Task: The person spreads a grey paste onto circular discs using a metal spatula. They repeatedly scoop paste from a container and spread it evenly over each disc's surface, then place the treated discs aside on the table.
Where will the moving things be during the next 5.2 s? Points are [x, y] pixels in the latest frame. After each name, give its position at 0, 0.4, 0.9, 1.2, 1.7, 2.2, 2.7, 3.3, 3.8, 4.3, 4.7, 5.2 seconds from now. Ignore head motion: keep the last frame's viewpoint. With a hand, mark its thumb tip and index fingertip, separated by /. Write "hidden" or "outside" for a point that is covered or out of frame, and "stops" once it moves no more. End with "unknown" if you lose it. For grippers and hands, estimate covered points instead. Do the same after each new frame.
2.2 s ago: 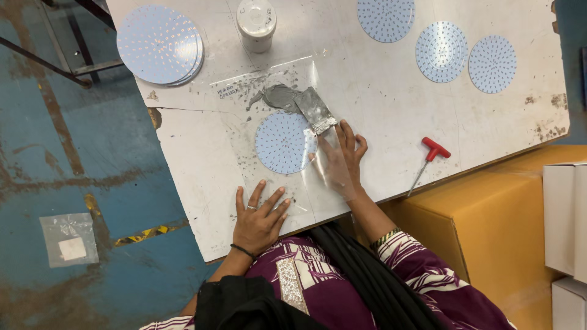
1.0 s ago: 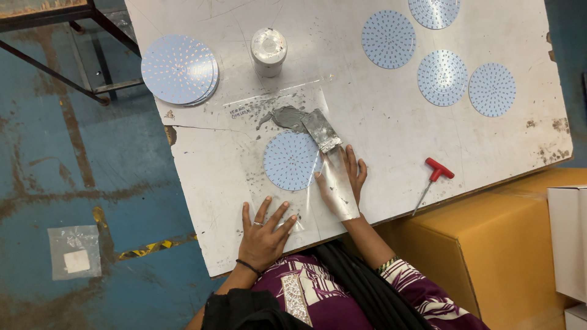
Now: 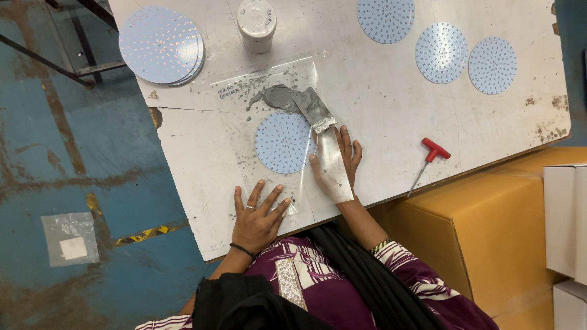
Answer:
metal spatula blade: [315, 109] [315, 109] [315, 109] [315, 109] [315, 109] [315, 109] [315, 109] [321, 109] [320, 98] [310, 63] [300, 71] [293, 100]
right hand: [312, 157]/[325, 132] [313, 158]/[325, 133] [313, 156]/[325, 133] [313, 157]/[325, 133] [313, 156]/[324, 133] [316, 156]/[326, 132] [322, 153]/[330, 130] [316, 127]/[334, 94] [329, 117]/[344, 100] [332, 59]/[317, 54] [317, 62]/[313, 64] [317, 99]/[308, 96]

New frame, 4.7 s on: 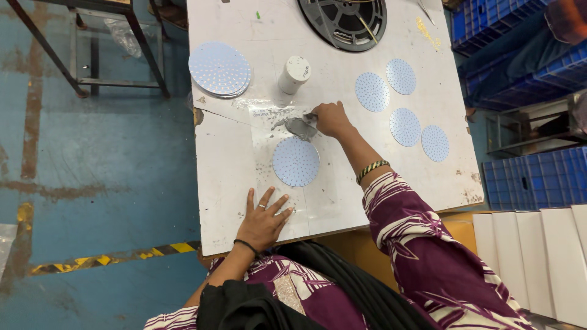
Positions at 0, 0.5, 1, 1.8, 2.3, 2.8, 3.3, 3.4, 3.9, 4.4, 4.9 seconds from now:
metal spatula blade: [310, 119] [305, 135] [285, 141] [297, 171] [285, 181] [280, 172] [275, 167] [283, 177] [301, 151] [308, 151] [309, 148]
right hand: [319, 118]/[314, 119] [318, 141]/[310, 139] [295, 150]/[285, 150] [307, 168]/[298, 169] [296, 184]/[286, 182] [292, 173]/[280, 167] [284, 168]/[280, 171] [289, 177]/[284, 178] [307, 159]/[299, 157] [322, 154]/[310, 154] [320, 151]/[309, 152]

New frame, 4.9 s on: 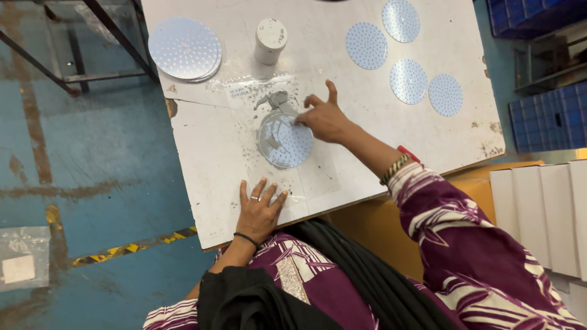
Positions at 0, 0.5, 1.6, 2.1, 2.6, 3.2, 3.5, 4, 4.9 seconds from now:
metal spatula blade: [295, 122] [298, 160] [304, 161] [282, 113] [300, 143] [287, 149] [292, 164] [282, 152] [265, 120]
right hand: [308, 124]/[297, 126] [310, 168]/[300, 162] [313, 166]/[303, 162] [297, 117]/[285, 119] [318, 143]/[300, 147] [297, 153]/[287, 151] [307, 164]/[291, 158] [289, 151]/[282, 154] [276, 117]/[267, 123]

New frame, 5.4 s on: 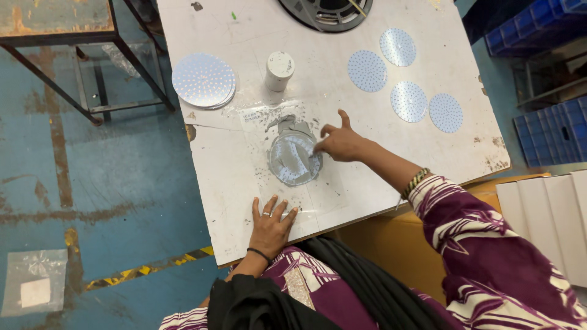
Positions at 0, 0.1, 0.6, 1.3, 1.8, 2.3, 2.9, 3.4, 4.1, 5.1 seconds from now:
metal spatula blade: [314, 153] [300, 128] [279, 142] [285, 142] [315, 150] [296, 132] [290, 132] [322, 161] [290, 133] [318, 151]
right hand: [326, 147]/[315, 150] [317, 137]/[306, 137] [296, 142]/[281, 142] [295, 144]/[290, 145] [326, 154]/[318, 155] [301, 139]/[294, 129] [297, 133]/[290, 139] [336, 159]/[325, 162] [297, 144]/[285, 146] [327, 146]/[315, 151]

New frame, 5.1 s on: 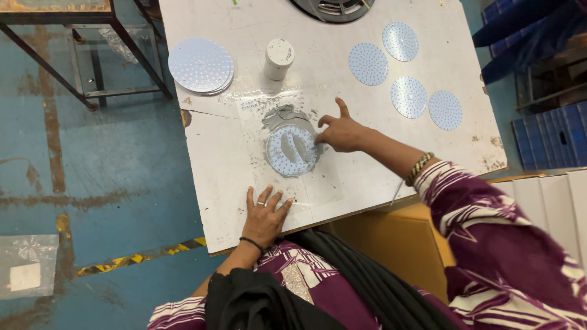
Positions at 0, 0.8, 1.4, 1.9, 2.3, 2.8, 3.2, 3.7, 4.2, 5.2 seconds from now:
metal spatula blade: [316, 144] [294, 131] [317, 158] [313, 168] [315, 104] [295, 94] [293, 88] stops
pale blue dotted disc: [293, 149] [293, 149] [293, 149] [293, 149] [293, 149] [293, 149] [293, 149] [360, 128] [380, 125] [380, 125]
pale blue dotted disc: [200, 64] [200, 64] [200, 64] [200, 64] [200, 64] [200, 64] [200, 64] [200, 64] [200, 64] [276, 196]
clear plastic stencil sheet: [291, 148] [291, 148] [291, 148] [291, 148] [294, 151] [304, 147] [314, 112] [319, 114] [304, 124] [307, 127]
left hand: [285, 210]/[290, 200] [284, 212]/[291, 201] [284, 213]/[290, 201] [284, 211]/[290, 201] [286, 208]/[294, 204] [292, 213]/[301, 208] [303, 120]/[304, 124] [299, 121]/[296, 123] [296, 147]/[299, 145] [316, 152]/[316, 153]
right hand: [325, 138]/[313, 143] [301, 137]/[293, 139] [329, 157]/[319, 158] [329, 165]/[316, 169] [318, 107]/[313, 71] [304, 89]/[318, 42] [329, 168]/[327, 160] [337, 153]/[329, 145] [242, 182]/[232, 166] [299, 207]/[282, 206]

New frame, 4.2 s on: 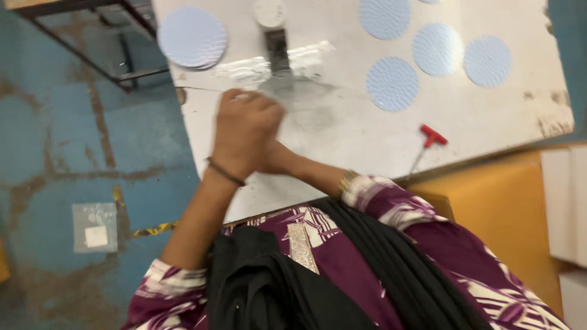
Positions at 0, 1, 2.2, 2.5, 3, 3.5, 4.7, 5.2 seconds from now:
pale blue dotted disc: [192, 37] [286, 165] [299, 130] [298, 134] [298, 131] [303, 133] stops
clear plastic stencil sheet: [286, 92] [287, 96] [298, 113] [299, 118] stops
left hand: [273, 120]/[277, 118] [293, 125]/[295, 126] [285, 186]/[288, 173] [286, 187]/[289, 174] [285, 189]/[288, 175] stops
right hand: [243, 155]/[231, 139] [306, 178]/[287, 176] [323, 144]/[322, 119] [318, 141]/[327, 119] [316, 135]/[333, 106] [332, 134]/[334, 116] [325, 136]/[331, 118] [332, 130]/[341, 108]

